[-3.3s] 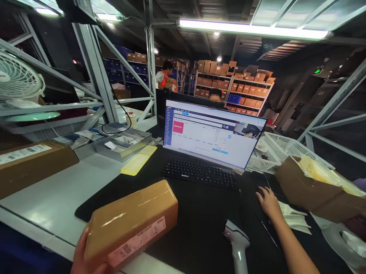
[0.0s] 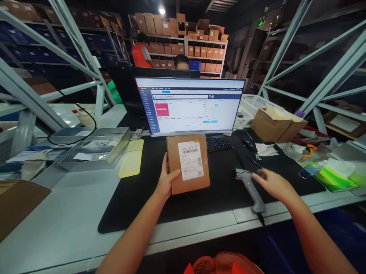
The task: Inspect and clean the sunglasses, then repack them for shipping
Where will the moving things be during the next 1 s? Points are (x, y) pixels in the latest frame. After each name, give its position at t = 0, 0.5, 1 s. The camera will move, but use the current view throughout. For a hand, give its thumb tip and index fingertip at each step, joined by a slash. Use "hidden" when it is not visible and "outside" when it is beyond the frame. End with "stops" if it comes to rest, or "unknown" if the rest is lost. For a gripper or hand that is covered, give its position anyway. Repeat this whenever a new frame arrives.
gray handheld barcode scanner: (250, 189) (266, 185) hidden
left hand: (180, 169)/(167, 153) (183, 170)/(165, 155) (188, 174)/(168, 155)
right hand: (251, 173)/(255, 173) (257, 187)/(258, 184) unknown

